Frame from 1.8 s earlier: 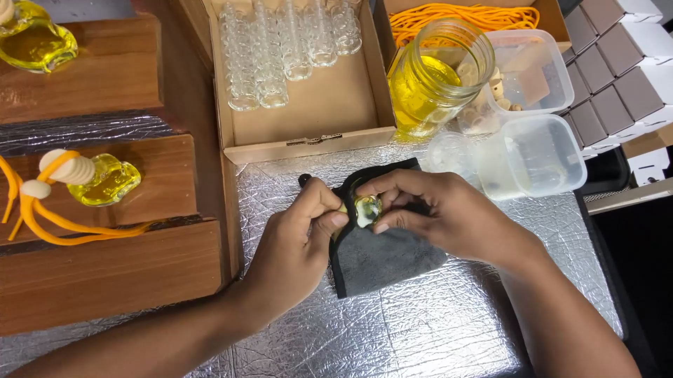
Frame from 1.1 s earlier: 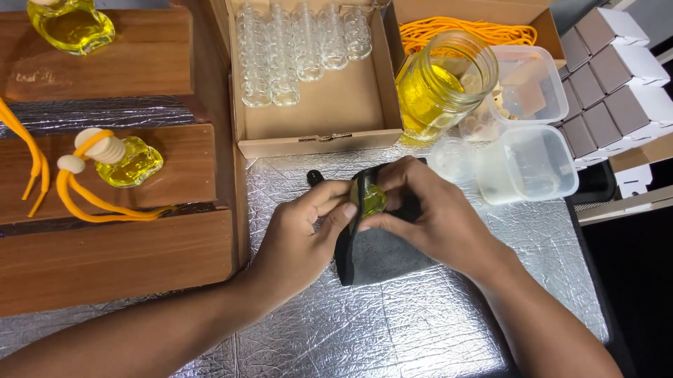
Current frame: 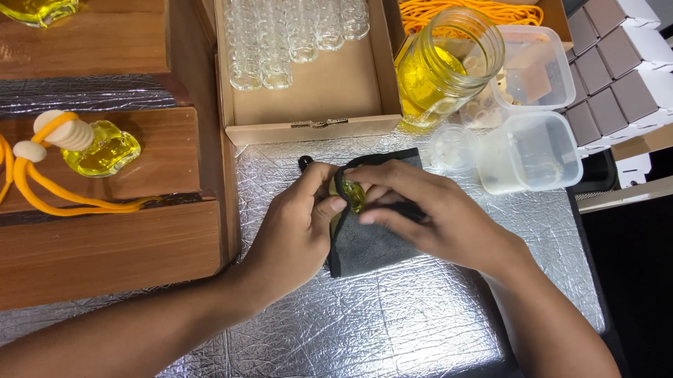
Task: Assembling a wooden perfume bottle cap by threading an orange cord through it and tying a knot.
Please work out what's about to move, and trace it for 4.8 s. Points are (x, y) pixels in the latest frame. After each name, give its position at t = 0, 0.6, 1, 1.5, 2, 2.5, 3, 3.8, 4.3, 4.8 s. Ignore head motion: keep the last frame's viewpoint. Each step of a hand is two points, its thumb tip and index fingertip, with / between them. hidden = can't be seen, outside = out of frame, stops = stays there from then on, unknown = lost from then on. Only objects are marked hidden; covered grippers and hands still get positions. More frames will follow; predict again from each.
small glass bottle of yellow perfume: (353, 194) (367, 202) (375, 200) (373, 197) (370, 195) (368, 193) (372, 192) (371, 194) (378, 187) (376, 204)
dark gray cloth with black trim: (372, 233) (381, 231) (380, 230) (374, 235) (374, 237) (382, 228) stops
left hand: (340, 200)/(345, 189) (356, 206)/(354, 198) (356, 214)/(360, 179) (360, 217)/(357, 194) (358, 217)/(351, 193) (357, 206)/(348, 198) (363, 212)/(354, 194) (361, 208)/(356, 188) (355, 204)/(373, 197) (368, 214)/(372, 196)
right hand: (365, 226)/(348, 178) (385, 203)/(374, 183) (384, 197)/(381, 181) (369, 199)/(377, 197) (364, 200)/(372, 196) (381, 191)/(382, 180) (383, 199)/(383, 184) (379, 217)/(382, 194) (401, 198)/(400, 181) (399, 200)/(383, 192)

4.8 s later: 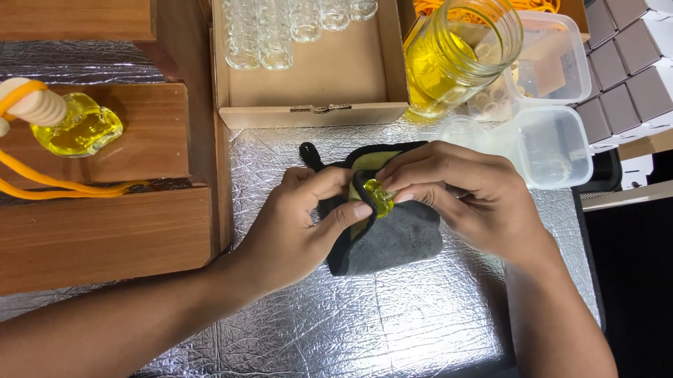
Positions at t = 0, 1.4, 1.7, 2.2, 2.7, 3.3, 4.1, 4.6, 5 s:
small glass bottle of yellow perfume: (380, 197) (375, 200) (376, 203) (371, 201) (375, 191) (376, 195) (369, 195) (372, 184) (375, 190)
left hand: (370, 208)/(375, 189) (370, 217)/(357, 194) (360, 208)/(360, 191) (359, 208)/(357, 193) (366, 214)/(363, 182) (358, 202)/(368, 178) (369, 209)/(359, 175) (350, 197)/(354, 184) (362, 202)/(355, 190)
right hand: (405, 194)/(388, 185) (381, 198)/(371, 182) (389, 196)/(374, 183) (384, 202)/(370, 184) (388, 189)/(377, 172) (389, 184)/(378, 170) (379, 191)/(371, 177) (393, 180)/(385, 164) (390, 192)/(383, 173)

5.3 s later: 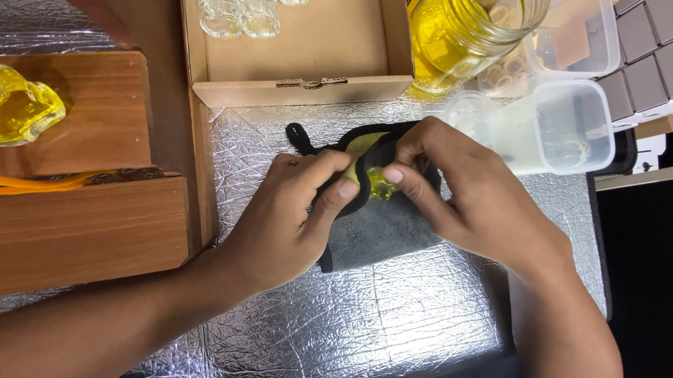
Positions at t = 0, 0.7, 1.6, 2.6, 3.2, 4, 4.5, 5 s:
small glass bottle of yellow perfume: (381, 184) hidden (394, 153) (375, 138) stops
dark gray cloth with black trim: (379, 213) (375, 219) (415, 216) hidden hidden outside hidden hidden
left hand: (351, 185)/(358, 183) (366, 198)/(348, 189) (377, 264)/(395, 248) (410, 315)/(439, 278) outside/(443, 336) (102, 355)/(108, 342) (436, 271)/(463, 247) (430, 273)/(468, 261)
right hand: (392, 176)/(403, 167) (380, 178)/(391, 174) (413, 139)/(424, 146) (458, 97)/(470, 105) outside outside outside (595, 6)/(592, 6)

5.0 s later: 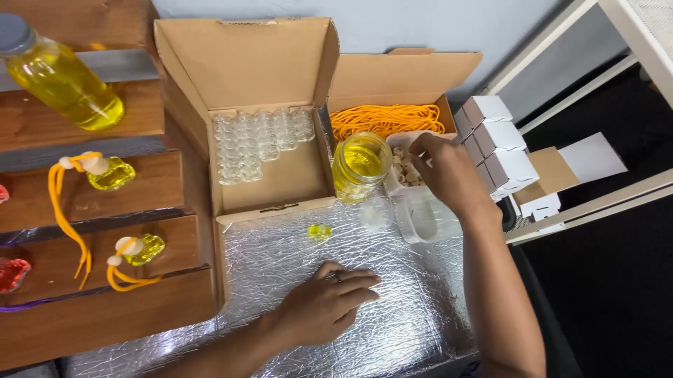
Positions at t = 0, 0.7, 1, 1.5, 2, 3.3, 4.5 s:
wooden bottle cap: hidden (367, 240) (336, 261) (338, 260) (336, 260) (337, 259) (332, 254)
left hand: (357, 307)/(378, 297) (335, 274)/(343, 266) (322, 264)/(323, 254) (323, 266)/(327, 255) (324, 263)/(326, 253) (326, 261)/(325, 252) (324, 254)/(330, 245)
right hand: (413, 157)/(413, 156) (374, 255)/(372, 239) (345, 269)/(336, 265) (335, 269)/(331, 252) (334, 268)/(329, 252) (333, 268)/(331, 251) (339, 267)/(337, 250)

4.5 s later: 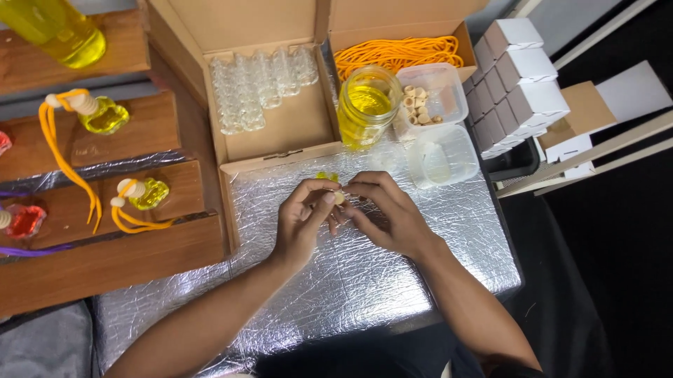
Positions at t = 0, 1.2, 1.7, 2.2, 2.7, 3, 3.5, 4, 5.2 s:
wooden bottle cap: (338, 197) hidden hidden hidden hidden (307, 205) (306, 200) (306, 195) (329, 188)
orange cord: hidden hidden (395, 43) outside (419, 75) (414, 164) (393, 161) (397, 156) (395, 140)
left hand: (330, 197)/(336, 189) (348, 211)/(354, 209) (348, 214)/(354, 213) (344, 209)/(352, 211) (329, 198)/(343, 202) (309, 208)/(330, 199) (301, 195)/(322, 184) (299, 196)/(315, 189) (327, 193)/(329, 182)
right hand: (345, 209)/(342, 191) (375, 72)/(371, 67) (408, 30)/(407, 32) outside unknown

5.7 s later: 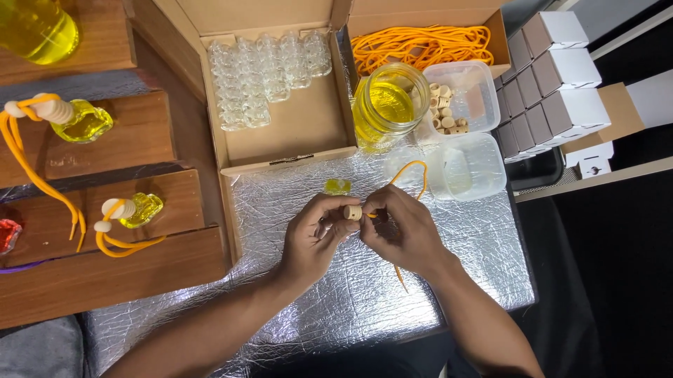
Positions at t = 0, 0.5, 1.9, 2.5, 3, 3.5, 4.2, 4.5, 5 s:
wooden bottle cap: (353, 212) (343, 206) (351, 220) (350, 211) (356, 229) (353, 228) (352, 214) stops
orange cord: (421, 164) (420, 165) (401, 244) (398, 243) (396, 249) (395, 248) (395, 246) (395, 246) (394, 255)
left hand: (357, 221)/(358, 201) (340, 212)/(351, 194) (355, 229)/(347, 210) (349, 223)/(347, 203) (362, 233)/(356, 219) (360, 232)/(352, 219) (350, 226)/(343, 209) (354, 222)/(343, 206) (349, 216)/(338, 205)
right hand: (360, 219)/(364, 214) (364, 216)/(367, 213) (359, 215)/(352, 202) (361, 213)/(364, 203) (355, 221)/(350, 215) (359, 217)/(352, 213) (365, 212)/(363, 202) (363, 212)/(364, 203) (356, 227)/(354, 201)

